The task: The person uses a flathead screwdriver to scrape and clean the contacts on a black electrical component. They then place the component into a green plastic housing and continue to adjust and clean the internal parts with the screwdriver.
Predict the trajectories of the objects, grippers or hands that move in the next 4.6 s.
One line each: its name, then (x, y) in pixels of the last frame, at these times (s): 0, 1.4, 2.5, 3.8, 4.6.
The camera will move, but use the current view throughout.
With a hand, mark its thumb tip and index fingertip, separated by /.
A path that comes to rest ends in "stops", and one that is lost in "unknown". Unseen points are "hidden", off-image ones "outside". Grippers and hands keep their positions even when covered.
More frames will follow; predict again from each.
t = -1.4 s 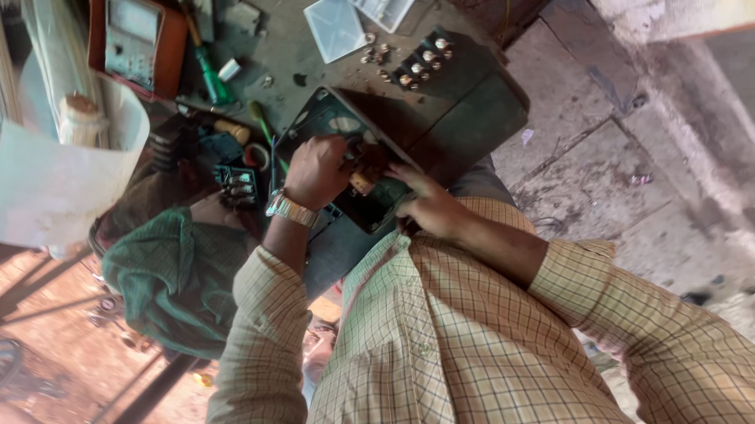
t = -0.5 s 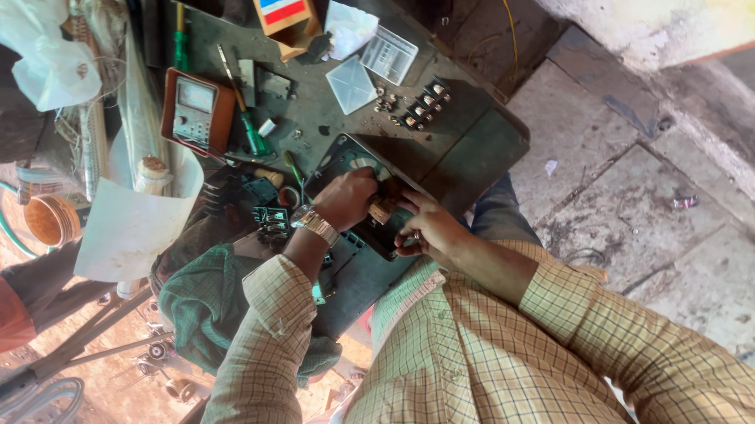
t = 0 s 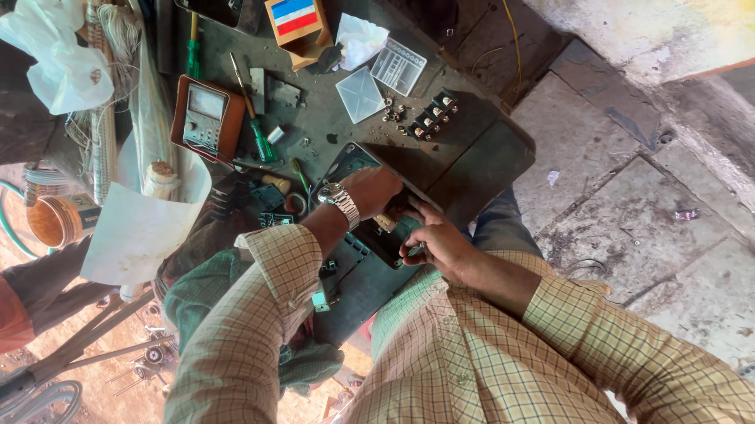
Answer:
right hand: (411, 239)/(409, 201) (416, 244)/(416, 200) (419, 245)/(415, 200) (416, 240)/(416, 194) (414, 235)/(418, 185)

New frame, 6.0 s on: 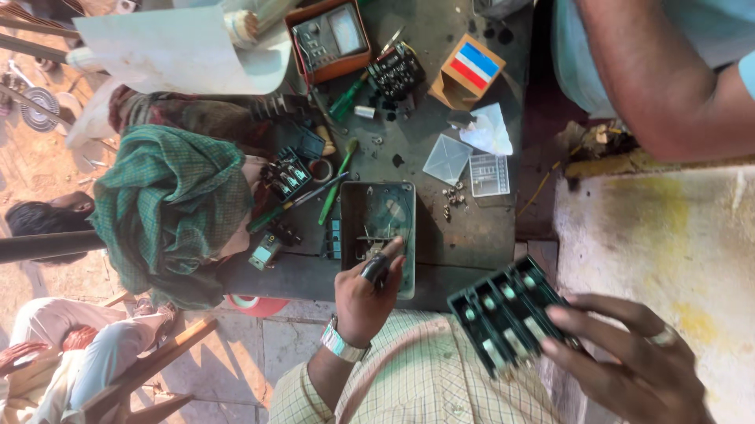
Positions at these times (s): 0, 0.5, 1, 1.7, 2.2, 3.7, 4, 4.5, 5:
black contact block with metal terminals: (513, 318) (482, 350) (387, 283) (251, 293) (214, 294) hidden hidden (244, 309) (230, 303)
dark-handled pliers: hidden hidden hidden hidden hidden hidden outside (393, 161) (443, 279)
left hand: (402, 264)/(401, 233) (432, 303)/(459, 266) (377, 313)/(372, 256) (192, 301)/(247, 244) (161, 304)/(200, 250) (245, 205)/(277, 187) (238, 213)/(271, 189) (198, 308)/(238, 255) (171, 302)/(232, 227)
right hand: (564, 357)/(554, 345) (563, 395)/(531, 355) (441, 295)/(435, 248) (383, 222)/(376, 214) (417, 196)/(412, 194) outside outside (382, 155)/(379, 167) (423, 302)/(408, 277)

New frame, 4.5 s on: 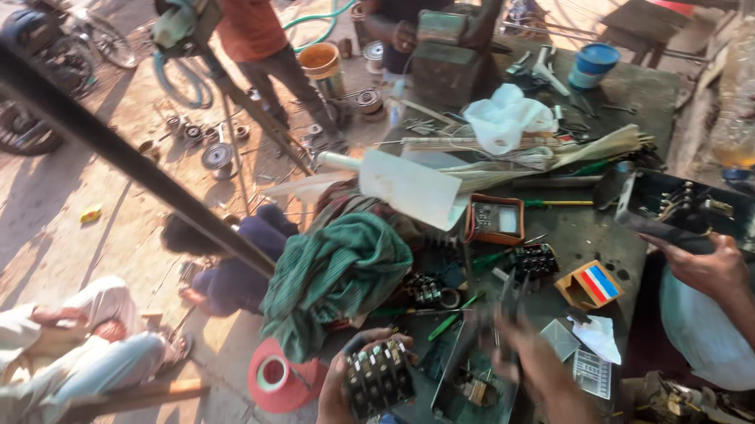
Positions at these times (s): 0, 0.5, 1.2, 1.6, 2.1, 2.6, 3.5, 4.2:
black contact block with metal terminals: (379, 377) (401, 361) (428, 376) (434, 385) (443, 398) (424, 386) (414, 391) (344, 401)
dark-handled pliers: (507, 320) outside (482, 422) (480, 410) (482, 415) outside outside (422, 408)
left hand: (337, 356)/(384, 330) (364, 338)/(410, 306) (429, 415)/(440, 322) outside/(457, 337) outside/(461, 359) (408, 410)/(438, 345) outside/(439, 358) outside/(355, 359)
right hand: (502, 312)/(491, 319) outside outside/(471, 416) outside/(463, 406) outside outside outside outside

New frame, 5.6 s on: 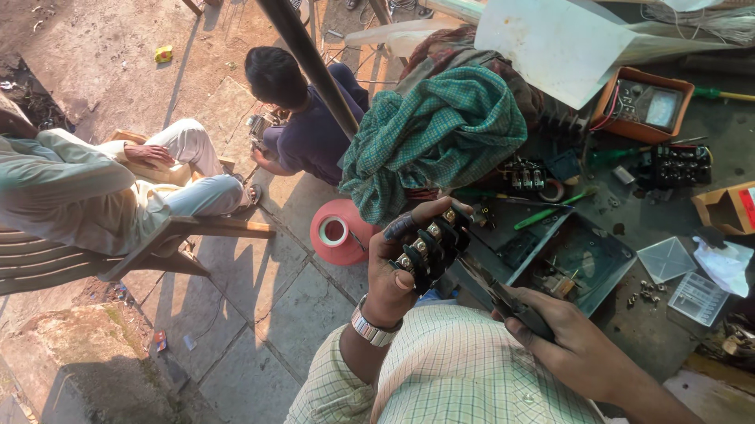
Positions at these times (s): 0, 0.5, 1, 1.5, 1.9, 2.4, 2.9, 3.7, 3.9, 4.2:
black contact block with metal terminals: (431, 250) (441, 262) (432, 251) (461, 239) (462, 248) (456, 256) (458, 260) (441, 257) (440, 264) (452, 273)
dark-handled pliers: (505, 299) (506, 306) (515, 304) (505, 320) (504, 326) (503, 326) (499, 331) (495, 329) (511, 318) (517, 318)
left hand: (403, 287)/(447, 201) (440, 312)/(465, 223) (401, 277)/(448, 206) (441, 285)/(476, 198) (461, 298)/(489, 208) (460, 301)/(483, 218) (459, 306)/(485, 224) (417, 295)/(452, 214) (413, 300)/(454, 222) (438, 323)/(470, 236)
right hand: (503, 320)/(493, 301) (504, 329)/(500, 305) (516, 331)/(497, 295) (508, 349)/(490, 305) (502, 354)/(488, 306) (502, 353)/(487, 314) (495, 357)/(486, 317) (498, 361)/(477, 309) (508, 347)/(494, 310) (512, 348)/(499, 303)

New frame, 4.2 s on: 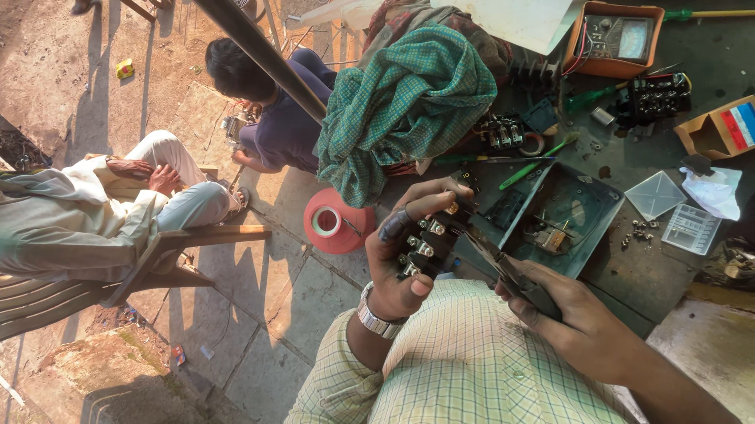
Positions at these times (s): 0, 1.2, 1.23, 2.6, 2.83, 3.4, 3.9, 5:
black contact block with metal terminals: (434, 239) (425, 225) (424, 223) (414, 220) (411, 219) (427, 217) (407, 221) (437, 205)
dark-handled pliers: (513, 274) (507, 266) (507, 267) (519, 277) (518, 277) (514, 268) (555, 229) (678, 30)
left hand: (425, 290)/(448, 199) (405, 263)/(429, 181) (405, 261)/(430, 180) (367, 232)/(417, 172) (355, 221)/(411, 166) (370, 210)/(424, 160) (353, 209)/(403, 167) (389, 187)/(432, 163)
right hand: (511, 304)/(494, 262) (507, 299)/(486, 262) (507, 298)/(487, 262) (521, 304)/(505, 267) (521, 306)/(506, 264) (512, 294)/(506, 251) (544, 255)/(554, 217) (601, 80)/(595, 77)

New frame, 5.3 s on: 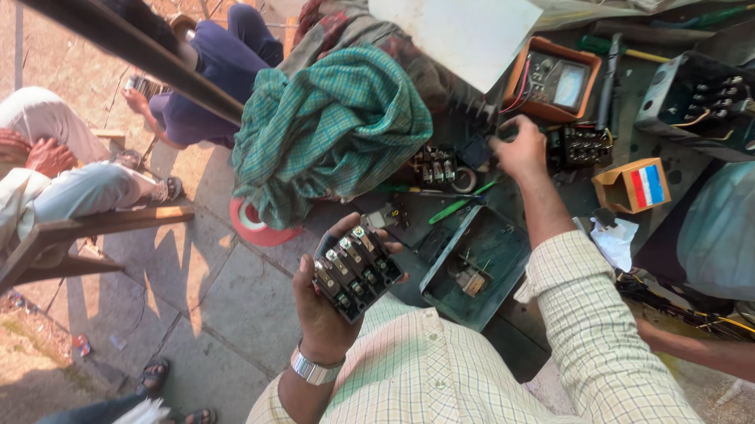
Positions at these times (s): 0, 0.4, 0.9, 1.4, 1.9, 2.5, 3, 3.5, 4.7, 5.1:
black contact block with metal terminals: (355, 272) (351, 286) (372, 294) (422, 297) (418, 304) (431, 323) (407, 319) (457, 324) (517, 336) (499, 342)
flat metal file with wooden handle: (500, 108) (509, 124) (521, 201) (541, 316) (468, 309) (459, 317) (437, 317) (615, 395) (569, 303) (553, 368)
left hand: (300, 255)/(358, 216) (294, 277)/(351, 228) (318, 273)/(379, 234) (387, 280)/(441, 236) (380, 283)/(442, 237) (398, 301)/(461, 257) (382, 297)/(436, 253) (452, 316)/(477, 294) (527, 327)/(505, 301) (499, 366)/(493, 323)
right hand: (485, 136)/(498, 123) (496, 133)/(511, 121) (531, 226)/(525, 232) (525, 382)/(541, 327) (486, 375)/(486, 338) (466, 374)/(473, 343) (440, 370)/(449, 319) (600, 396)/(624, 377) (551, 304)/(583, 286) (542, 375)/(558, 351)

